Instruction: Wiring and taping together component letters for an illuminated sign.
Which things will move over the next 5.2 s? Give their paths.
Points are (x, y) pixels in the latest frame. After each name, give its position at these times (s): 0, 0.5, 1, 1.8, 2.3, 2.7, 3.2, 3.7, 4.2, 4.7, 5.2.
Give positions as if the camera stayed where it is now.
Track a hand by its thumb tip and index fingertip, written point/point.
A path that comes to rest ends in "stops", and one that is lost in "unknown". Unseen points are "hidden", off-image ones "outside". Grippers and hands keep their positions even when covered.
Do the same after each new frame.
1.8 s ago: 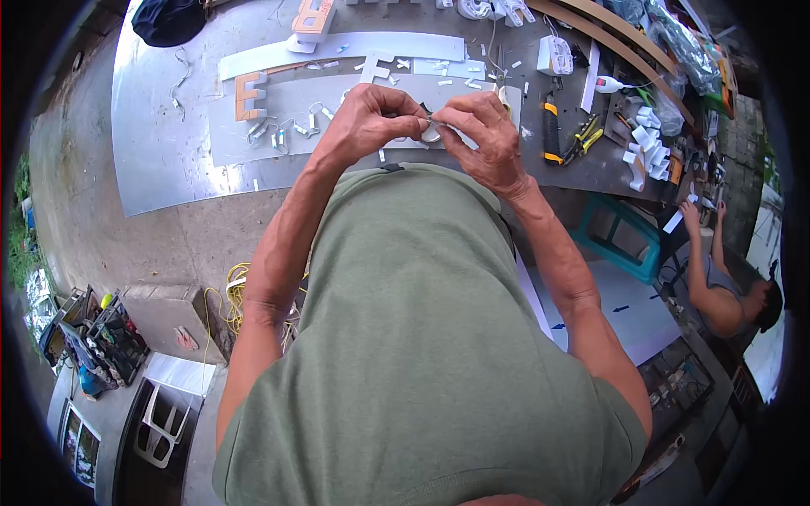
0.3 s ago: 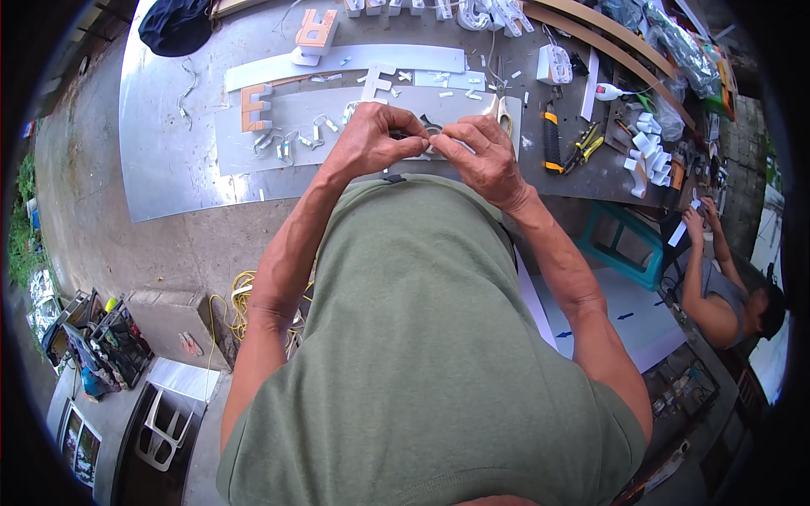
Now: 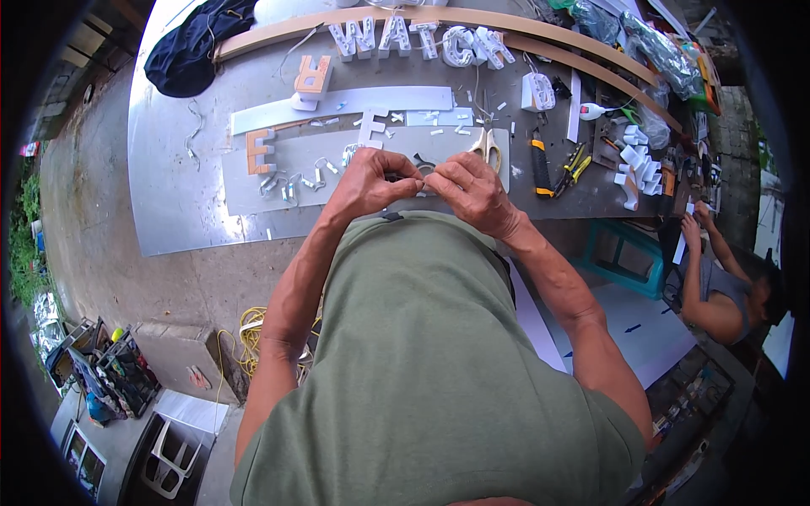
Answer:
right hand: (440, 189)/(436, 179) (435, 170)/(434, 155) (438, 184)/(433, 172) (439, 189)/(431, 176) (425, 182)/(430, 162) (437, 183)/(431, 173) (428, 182)/(429, 164) (426, 182)/(431, 174) (431, 181)/(432, 170) (432, 176)/(430, 177) (437, 180)/(431, 172)

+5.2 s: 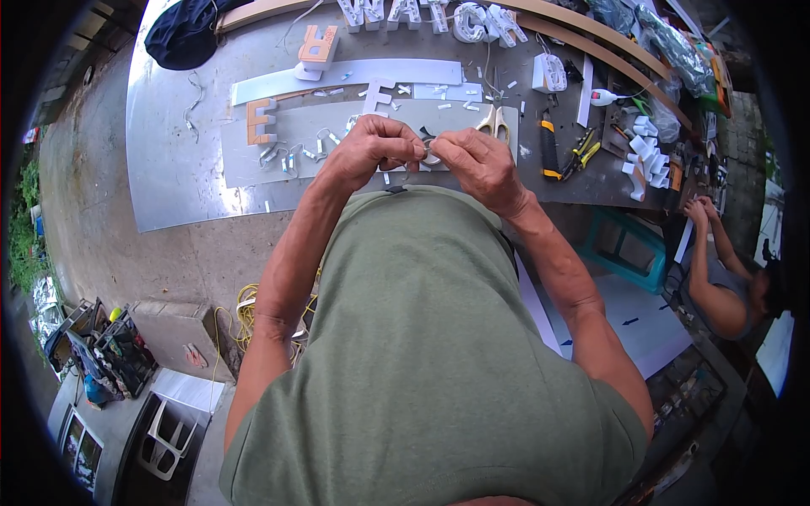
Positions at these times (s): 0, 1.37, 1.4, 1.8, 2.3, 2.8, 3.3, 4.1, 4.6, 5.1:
string of white LED modules: (316, 151) (318, 149) (317, 149) (316, 149) (316, 149) (317, 148) (317, 148) (320, 146) (368, 132) (355, 136)
left hand: (416, 154)/(420, 153) (418, 146)/(421, 146) (419, 147)/(421, 147) (419, 150)/(423, 149) (424, 144)/(426, 142) (423, 146)/(425, 144) (420, 138)/(422, 138) (399, 129)/(400, 129) (369, 111)/(369, 109) (329, 114)/(327, 104)
right hand: (444, 155)/(439, 145) (438, 147)/(430, 137) (438, 147)/(430, 139) (433, 150)/(429, 143) (439, 141)/(434, 132) (438, 139)/(431, 132) (432, 139)/(430, 129) (405, 151)/(403, 129) (432, 130)/(429, 102) (494, 135)/(495, 128)

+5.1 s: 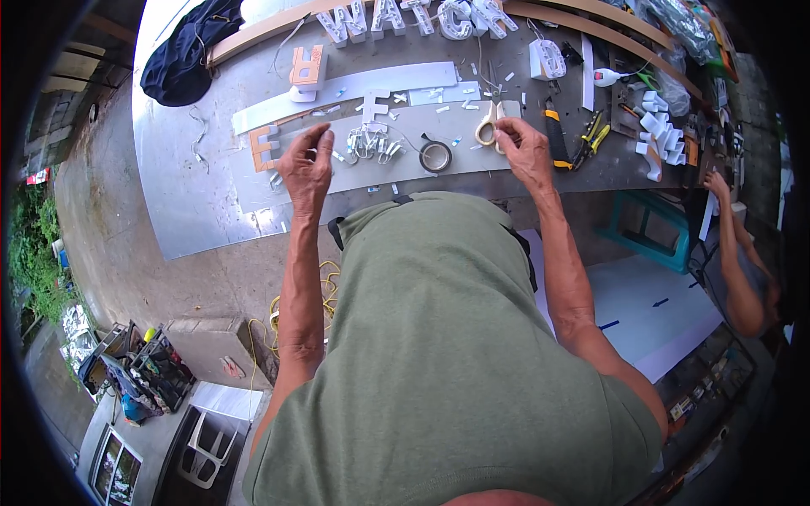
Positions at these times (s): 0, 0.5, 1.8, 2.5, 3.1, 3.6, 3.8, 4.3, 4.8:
black electrical tape roll: (435, 156) (449, 149) (383, 218) (411, 203) (442, 187) (468, 205) (464, 203) (443, 191) (436, 192)
cream-handled scissors: (491, 120) (491, 120) (491, 120) (491, 120) (491, 120) (489, 118) (488, 117) (486, 115) (522, 135)
left hand: (328, 133)/(325, 124) (375, 139)/(376, 126) (393, 213)/(380, 188) (417, 215)/(405, 203) (445, 190)/(425, 192) (475, 214)/(477, 145) (475, 211)/(482, 150) (451, 192)/(450, 135) (449, 188)/(441, 112)
right hand: (497, 131)/(497, 124) (456, 145)/(459, 135) (426, 191)/(421, 187) (446, 193)/(451, 191) (484, 161)/(487, 161) (489, 108)/(484, 139) (478, 105)/(484, 136) (478, 125)/(499, 123) (529, 158)/(530, 154)

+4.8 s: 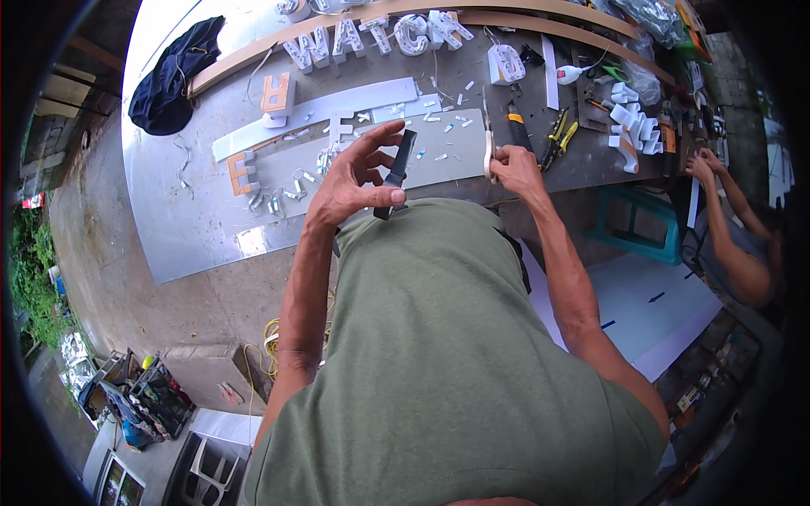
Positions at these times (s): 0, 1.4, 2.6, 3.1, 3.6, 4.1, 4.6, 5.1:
black electrical tape roll: (386, 200) (391, 209) (391, 205) (392, 205) (391, 207) (392, 203) (412, 180) (427, 163)
cream-handled scissors: (489, 142) (475, 195) (472, 190) (473, 192) (473, 192) (473, 190) (476, 140) (478, 141)
left hand: (404, 196)/(398, 126) (414, 223)/(415, 112) (410, 214)/(420, 120) (410, 214)/(420, 120) (410, 217)/(423, 122) (411, 212)/(419, 120) (453, 170)/(439, 100) (411, 135)/(415, 118)
right hand: (498, 164)/(499, 161) (492, 227)/(485, 214) (490, 221)/(482, 209) (491, 223)/(482, 210) (489, 223)/(479, 209) (486, 218)/(482, 205) (489, 159)/(496, 152) (433, 137)/(435, 126)

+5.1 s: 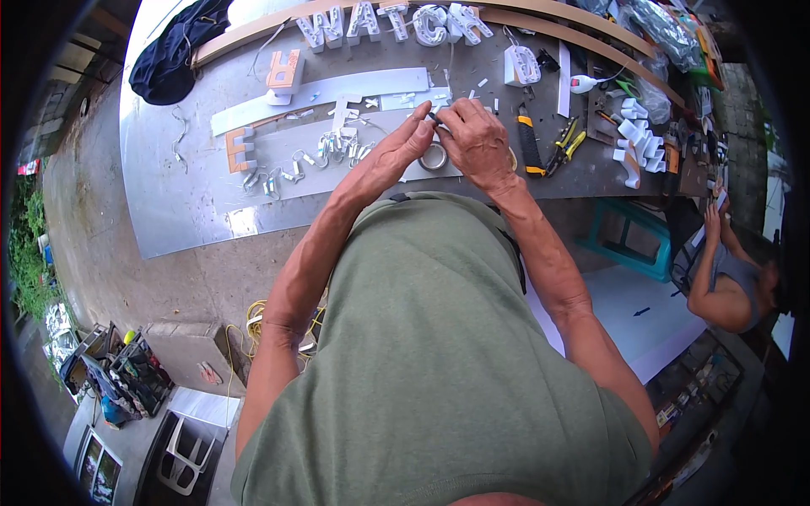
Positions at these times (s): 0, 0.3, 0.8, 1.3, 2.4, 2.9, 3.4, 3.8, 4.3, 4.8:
small piece of black tape: (434, 119) (425, 125) (411, 136) (385, 123) (451, 92) (450, 117) (443, 105) (413, 122) stops
string of white LED modules: (319, 156) (319, 156) (282, 177) (287, 163) (307, 154) (301, 160) (301, 149) (297, 159) (302, 159) (305, 156)
left hand: (424, 125)/(426, 108) (413, 139)/(405, 122) (355, 124)/(345, 117) (367, 155)/(371, 147) (388, 113)/(384, 114) (396, 87)/(398, 102) (415, 139)/(403, 150) (395, 159)/(391, 159) (394, 156)/(392, 137) (400, 160)/(401, 154)
right hand: (442, 130)/(445, 119) (450, 144)/(454, 143) (424, 138)/(419, 138) (397, 124)/(392, 124) (462, 97)/(456, 89) (462, 120)/(456, 113) (456, 110)/(445, 105) (422, 125)/(415, 129) (419, 128)/(419, 125) (419, 126)/(420, 124)

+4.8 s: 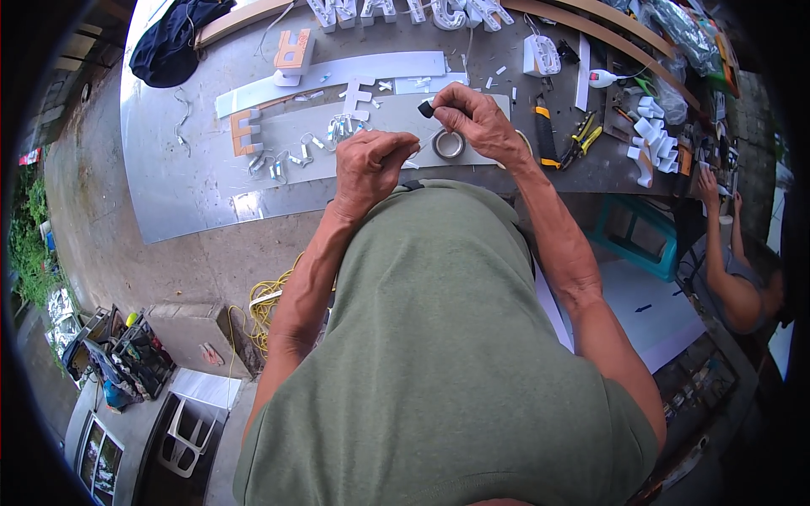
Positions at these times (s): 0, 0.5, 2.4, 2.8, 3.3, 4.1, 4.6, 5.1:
small piece of black tape: (425, 109) (431, 105) (431, 157) (429, 166) (428, 165) (426, 156) (418, 159) (415, 161)
thin white wire: (467, 53) (467, 53) (468, 121) (468, 123) (469, 122) (467, 117) (459, 115) (451, 98)
left hand: (414, 148)/(415, 141) (416, 149)/(413, 141) (423, 161)/(417, 158) (422, 168)/(417, 165) (421, 168)/(418, 164) (420, 161)/(416, 160) (411, 158)/(408, 156) (405, 165)/(405, 159)
right hand: (435, 112)/(435, 110) (440, 110)/(439, 108) (441, 158)/(436, 162) (439, 166)/(434, 168) (439, 164)/(434, 165) (435, 158)/(428, 157) (431, 162)/(420, 168) (423, 155)/(406, 143)

